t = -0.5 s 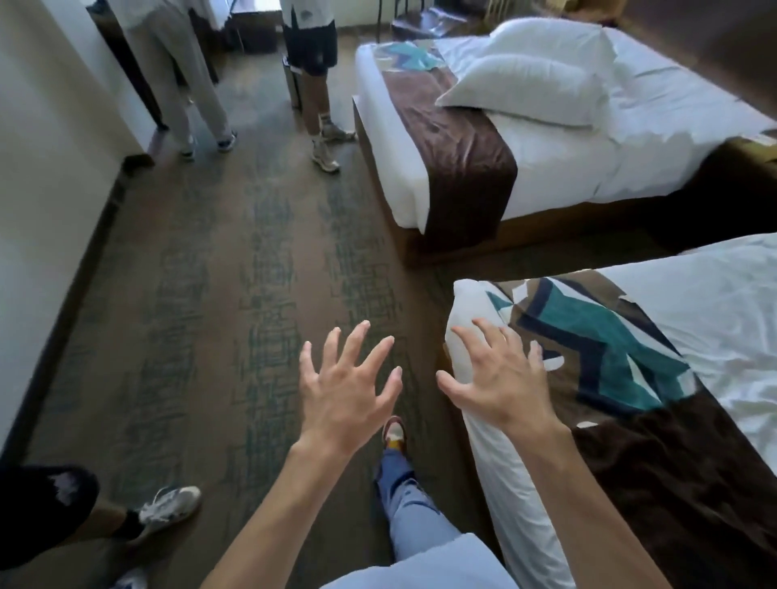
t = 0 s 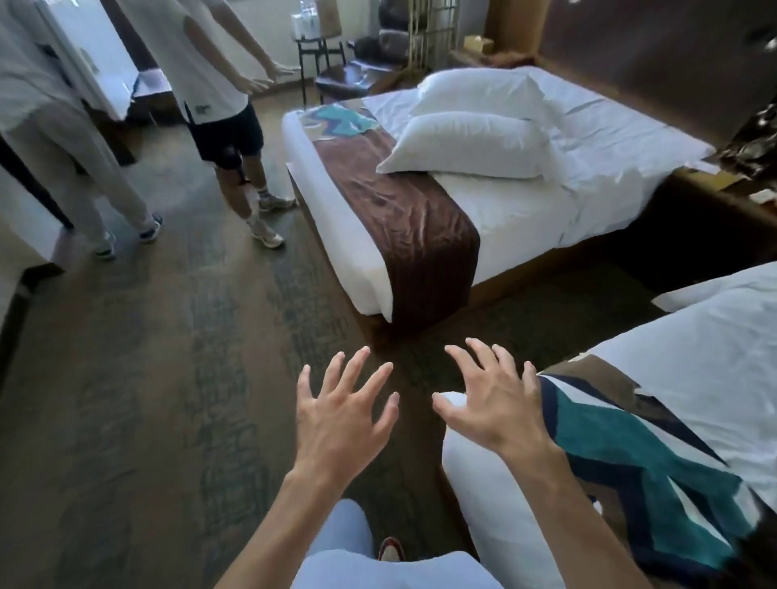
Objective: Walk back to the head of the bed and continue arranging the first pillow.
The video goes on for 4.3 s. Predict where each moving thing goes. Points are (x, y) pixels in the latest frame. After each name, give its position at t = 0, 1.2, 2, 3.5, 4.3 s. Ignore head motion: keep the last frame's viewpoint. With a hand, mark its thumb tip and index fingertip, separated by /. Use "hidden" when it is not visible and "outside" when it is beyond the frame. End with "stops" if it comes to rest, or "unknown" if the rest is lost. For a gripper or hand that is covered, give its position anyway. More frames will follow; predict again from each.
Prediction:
left hand: (397, 395)/(390, 362) (645, 170)/(652, 166) outside outside outside
right hand: (433, 391)/(448, 341) (667, 186)/(696, 189) outside outside outside

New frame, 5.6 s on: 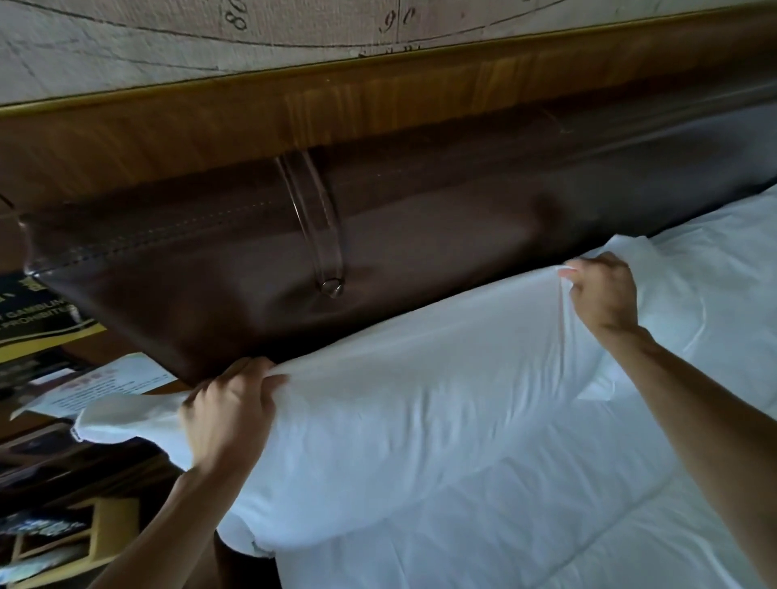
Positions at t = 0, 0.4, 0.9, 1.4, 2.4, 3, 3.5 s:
white pillow: (401, 407) (396, 410) (399, 410) (421, 416) (416, 421) (422, 422) (400, 408)
left hand: (270, 382)/(262, 378) (269, 405)/(284, 358) (352, 404)/(364, 367) (352, 418)/(358, 382) (406, 468)/(431, 439) (402, 508)/(413, 501) (407, 492)/(419, 471)
right hand: (581, 273)/(571, 268) (543, 295)/(542, 275) (469, 345)/(463, 318) (506, 362)/(507, 332) (471, 415)/(475, 383) (546, 446)/(539, 440) (522, 444)/(517, 440)

